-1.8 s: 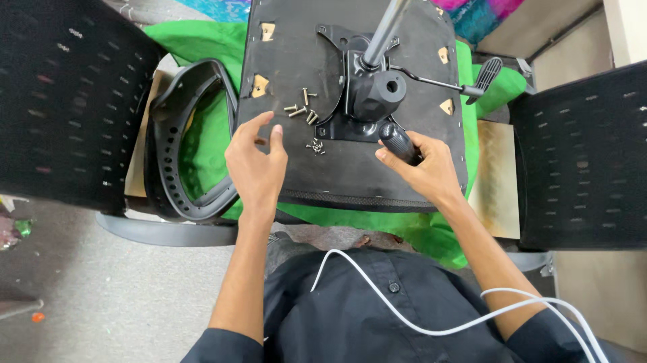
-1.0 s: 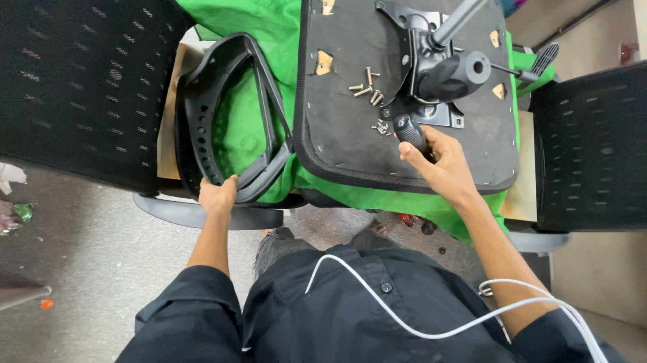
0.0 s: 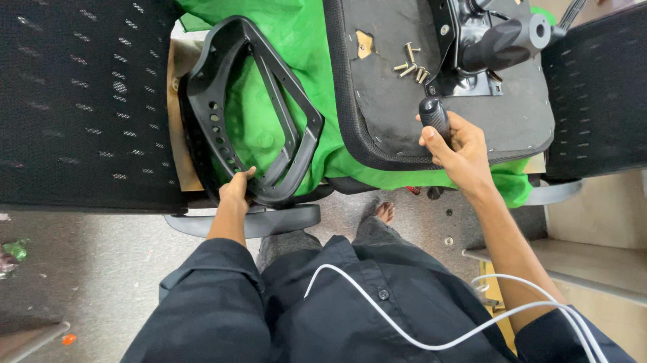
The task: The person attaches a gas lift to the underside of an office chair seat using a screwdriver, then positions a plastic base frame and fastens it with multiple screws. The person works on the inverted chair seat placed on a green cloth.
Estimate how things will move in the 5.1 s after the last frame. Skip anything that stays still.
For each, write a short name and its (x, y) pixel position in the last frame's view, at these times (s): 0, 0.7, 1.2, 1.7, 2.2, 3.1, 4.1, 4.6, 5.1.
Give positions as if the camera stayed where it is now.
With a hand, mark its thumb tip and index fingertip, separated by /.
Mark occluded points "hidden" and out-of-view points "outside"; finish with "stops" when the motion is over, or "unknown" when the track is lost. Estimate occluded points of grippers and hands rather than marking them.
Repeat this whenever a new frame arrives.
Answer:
black-handled screwdriver: (436, 121) (437, 124) (446, 135) (446, 162) (451, 168) (463, 80) (507, 45) (504, 49) (446, 137)
black plastic armrest frame: (215, 126) (209, 136) (192, 139) (276, 130) (305, 132) (262, 108) (273, 105) (278, 104) (279, 122)
office chair seat with gas lift: (440, 66) (440, 66) (440, 66) (440, 66) (440, 66) (440, 66) (387, 80) (379, 81) (367, 105)
left hand: (254, 169)/(247, 176) (247, 181)/(237, 177) (227, 209)/(225, 201) (308, 190)/(303, 179) (353, 199)/(340, 189) (312, 189)/(298, 175) (318, 178)/(299, 162) (324, 180)/(309, 164) (334, 180)/(315, 162)
right hand: (425, 130)/(420, 118) (425, 129)/(420, 120) (429, 138)/(429, 125) (427, 152)/(429, 157) (423, 160)/(432, 160) (430, 71)/(445, 65) (468, 52)/(478, 23) (471, 50)/(490, 24) (420, 119)/(419, 130)

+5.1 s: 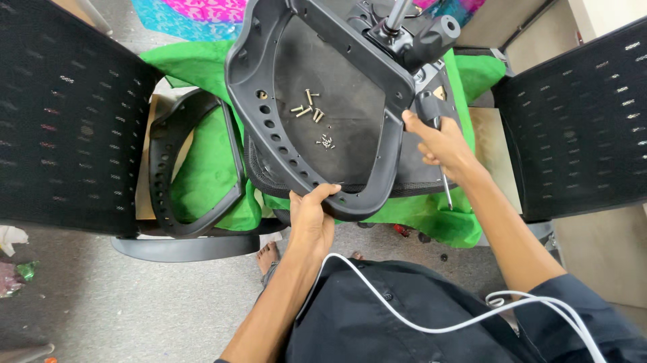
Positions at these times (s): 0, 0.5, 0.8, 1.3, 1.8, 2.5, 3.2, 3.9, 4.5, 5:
black-handled screwdriver: (435, 131) (429, 143) (430, 142) (425, 164) (430, 156) (426, 154) (430, 158) (420, 144) (431, 140) (410, 127)
black plastic armrest frame: (275, 138) (284, 145) (285, 153) (291, 162) (291, 162) (291, 162) (291, 162) (291, 162) (289, 152) (282, 154)
left hand: (335, 187)/(314, 173) (341, 184)/(320, 190) (330, 176)/(300, 210) (326, 168)/(323, 163) (328, 150)/(326, 141) (325, 165)/(317, 166) (353, 160)/(355, 150) (389, 158)/(385, 137) (394, 148)/(388, 134) (396, 157)/(378, 152)
right hand: (408, 118)/(408, 129) (401, 143)/(405, 133) (404, 145)/(405, 131) (420, 142)/(407, 144) (427, 138)/(415, 139) (422, 137)/(411, 135) (427, 141)/(417, 136) (394, 151)/(393, 147) (407, 148)/(410, 145) (399, 134)/(414, 136)

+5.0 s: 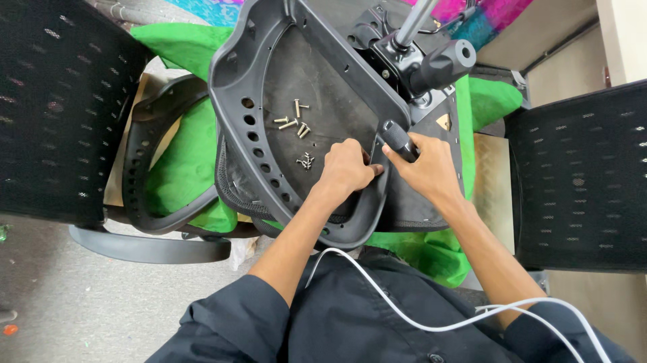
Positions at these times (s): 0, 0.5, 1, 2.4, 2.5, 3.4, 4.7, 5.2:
black-handled screwdriver: (398, 142) (386, 155) (385, 149) (399, 157) (417, 138) (435, 90) (426, 93) (425, 96)
left hand: (381, 171)/(365, 163) (379, 181)/(363, 176) (380, 181)/(365, 170) (381, 182)/(365, 174) (380, 182)/(365, 176) (379, 184)/(370, 158) (375, 180)/(377, 164) (376, 179)/(373, 165)
right hand: (386, 148)/(401, 152) (386, 162)/(387, 152) (386, 157)/(389, 152) (388, 162)/(395, 151) (401, 139)/(397, 135) (430, 91)/(437, 68) (410, 115)/(411, 73) (396, 113)/(411, 98)

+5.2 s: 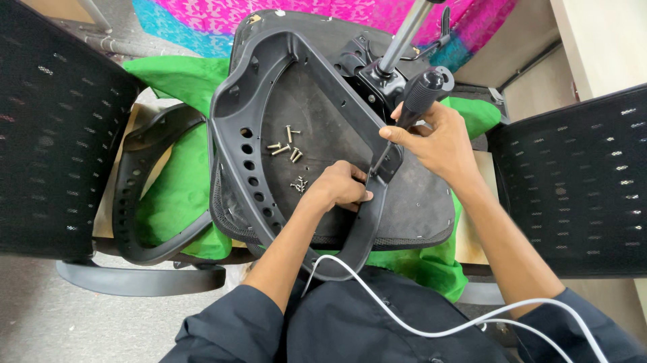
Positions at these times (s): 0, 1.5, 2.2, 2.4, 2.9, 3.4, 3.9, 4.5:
right hand: (383, 132)/(396, 117) (380, 142)/(401, 124) (387, 136)/(398, 120) (384, 137)/(399, 123) (431, 73)/(404, 100) (435, 63)/(404, 93) (438, 69)/(407, 89) (432, 63)/(410, 90)

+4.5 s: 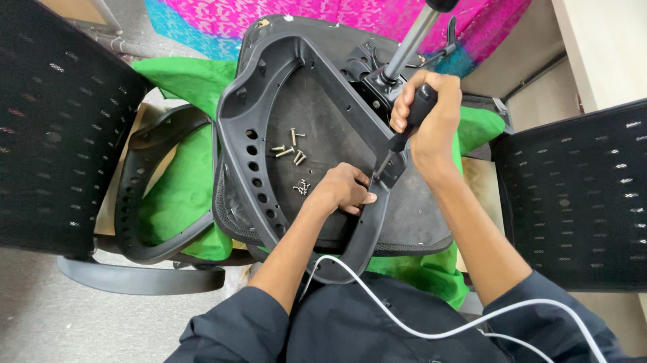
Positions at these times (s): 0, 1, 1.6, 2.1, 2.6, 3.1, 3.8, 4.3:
right hand: (437, 73)/(414, 99) (432, 76)/(407, 94) (446, 75)/(410, 94) (440, 87)/(409, 115) (402, 103)/(422, 99) (401, 106)/(421, 98) (437, 83)/(417, 109) (440, 90)/(411, 115)

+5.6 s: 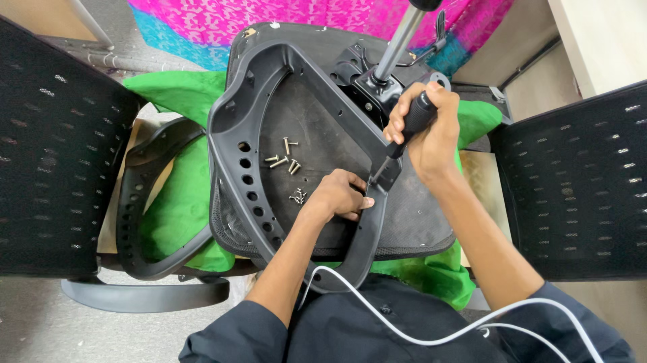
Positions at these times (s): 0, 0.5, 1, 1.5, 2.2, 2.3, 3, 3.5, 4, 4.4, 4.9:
black-handled screwdriver: (408, 129) (410, 134) (397, 128) (403, 132) (397, 128) (400, 126) (394, 131) (416, 134) (409, 132) (403, 131) (414, 136)
right hand: (437, 86)/(408, 113) (436, 97)/(410, 125) (409, 91)/(390, 101) (426, 79)/(406, 106) (423, 91)/(390, 112) (422, 84)/(395, 112) (408, 98)/(384, 115) (439, 87)/(441, 114) (433, 77)/(420, 104) (429, 80)/(408, 96) (441, 92)/(427, 126)

